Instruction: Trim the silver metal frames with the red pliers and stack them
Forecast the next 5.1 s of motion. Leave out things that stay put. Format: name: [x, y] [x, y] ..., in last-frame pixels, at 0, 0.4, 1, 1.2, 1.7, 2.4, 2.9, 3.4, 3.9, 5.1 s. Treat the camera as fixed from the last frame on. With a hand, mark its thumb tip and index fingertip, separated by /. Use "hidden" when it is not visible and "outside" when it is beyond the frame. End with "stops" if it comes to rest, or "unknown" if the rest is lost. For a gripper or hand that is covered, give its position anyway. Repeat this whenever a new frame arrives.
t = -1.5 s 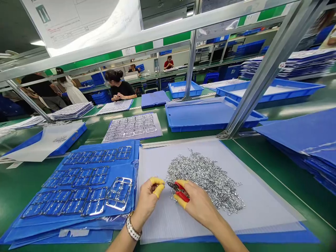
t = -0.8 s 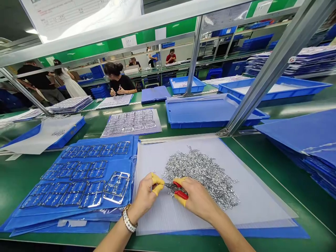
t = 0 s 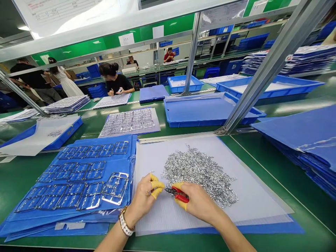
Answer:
red-handled pliers: [178, 193] [178, 193] [169, 183] [170, 180] [174, 174] [170, 179] [171, 174] [168, 178] [169, 184] [157, 196]
left hand: [161, 189]/[167, 187] [161, 188]/[165, 187] [160, 180]/[165, 176] [164, 184]/[166, 186] [159, 181]/[163, 188] [162, 184]/[164, 192] [158, 175]/[161, 180] [160, 184]/[164, 189] [111, 178]/[116, 176] [88, 210]/[95, 192]
right hand: [179, 197]/[176, 197] [182, 195]/[175, 187] [164, 184]/[160, 178] [163, 182]/[161, 176] [167, 173]/[165, 171] [162, 179]/[160, 175] [164, 174]/[163, 169] [161, 179]/[161, 175] [160, 183]/[160, 178] [149, 197]/[148, 183]

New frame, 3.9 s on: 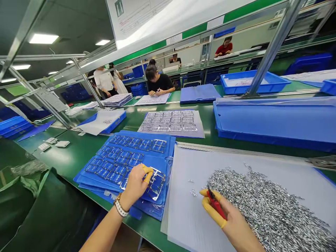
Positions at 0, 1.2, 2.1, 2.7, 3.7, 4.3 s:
red-handled pliers: [216, 204] [197, 211] [173, 191] [193, 202] [194, 198] [202, 193]
silver metal frame: [131, 181] [131, 181] [127, 177] [185, 181] [189, 185] [193, 190]
left hand: [149, 172]/[152, 171] [126, 192]/[133, 178] [131, 192]/[134, 162] [175, 168]/[191, 168] [187, 173]/[195, 169] [187, 175]/[199, 175]
right hand: [204, 199]/[201, 192] [187, 207]/[186, 192] [171, 189]/[167, 178] [196, 200]/[190, 183] [207, 198]/[199, 192] [210, 191]/[205, 184]

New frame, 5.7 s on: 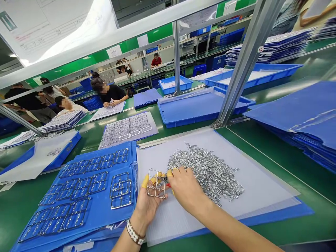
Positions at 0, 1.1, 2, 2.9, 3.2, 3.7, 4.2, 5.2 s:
red-handled pliers: [167, 183] [167, 191] [160, 203] [167, 190] [165, 190] [165, 191] [170, 184] [176, 188]
left hand: [151, 174]/[162, 174] [148, 172]/[160, 170] [150, 173]/[159, 166] [148, 171]/[159, 165] [149, 171]/[158, 165] [148, 171]/[157, 166] [148, 171]/[158, 167] [149, 170]/[160, 167]
right hand: [175, 181]/[172, 179] [176, 189]/[170, 184] [169, 194]/[157, 189] [168, 189]/[167, 182] [166, 190]/[165, 183] [167, 189]/[165, 182] [171, 183]/[170, 177] [179, 188]/[178, 181]

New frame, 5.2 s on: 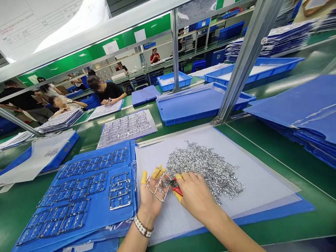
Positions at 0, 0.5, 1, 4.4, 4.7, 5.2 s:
red-handled pliers: [176, 188] [173, 186] [172, 186] [173, 190] [162, 196] [167, 196]
silver metal frame: [159, 183] [158, 184] [158, 184] hidden [118, 190] [118, 190]
silver metal frame: [98, 183] [98, 183] [98, 183] [105, 183] [148, 182] [158, 183]
left hand: [148, 169]/[160, 167] [148, 171]/[158, 167] [147, 171]/[157, 167] [87, 177]/[106, 161] [140, 170]/[153, 164] [150, 170]/[161, 165]
right hand: [178, 187]/[178, 180] [175, 186]/[176, 180] [174, 186]/[175, 181] [171, 191]/[165, 177] [164, 193]/[158, 180] [167, 193]/[163, 181]

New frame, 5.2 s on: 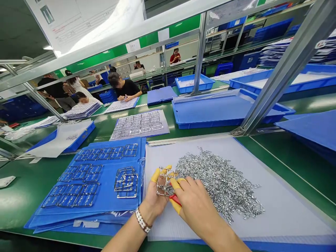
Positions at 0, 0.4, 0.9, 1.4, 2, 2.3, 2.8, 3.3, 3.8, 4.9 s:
red-handled pliers: [174, 197] [173, 195] [171, 194] [175, 184] [177, 185] [177, 184] [177, 185] [177, 185] [177, 185] [182, 188]
left hand: [159, 169]/[171, 166] [160, 168]/[171, 166] [160, 168]/[170, 166] [164, 169]/[173, 169] [164, 170]/[174, 172] [164, 171]/[173, 173] [164, 171]/[173, 173] [164, 171]/[173, 173] [165, 171]/[173, 174] [165, 170]/[178, 174]
right hand: [174, 195]/[172, 182] [173, 193]/[172, 183] [176, 191]/[174, 183] [180, 181]/[176, 176] [181, 181]/[179, 177] [182, 180]/[178, 176] [179, 183]/[178, 178] [180, 182]/[178, 177] [184, 183]/[178, 178] [190, 186]/[185, 180]

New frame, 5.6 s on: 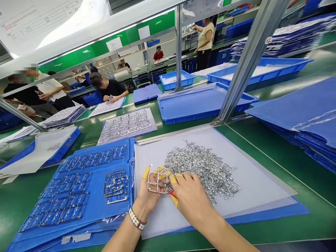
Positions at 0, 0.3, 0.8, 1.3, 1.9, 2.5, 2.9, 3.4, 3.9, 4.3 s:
red-handled pliers: [170, 190] [169, 190] [177, 172] [153, 197] [164, 191] [163, 190] [163, 188] [166, 180] [167, 181] [173, 186]
left hand: [151, 166]/[165, 168] [152, 165]/[165, 167] [166, 181]/[159, 162] [147, 170]/[155, 161] [152, 170]/[157, 161] [153, 171]/[156, 162] [152, 171]/[155, 162] [153, 169]/[159, 162] [155, 171]/[160, 165] [152, 170]/[160, 164]
right hand: [173, 190]/[171, 178] [175, 189]/[171, 182] [170, 174]/[170, 174] [161, 191]/[152, 182] [163, 190]/[163, 181] [162, 188]/[162, 182] [164, 188]/[163, 184] [167, 178]/[166, 171] [170, 180]/[168, 176] [175, 186]/[176, 181]

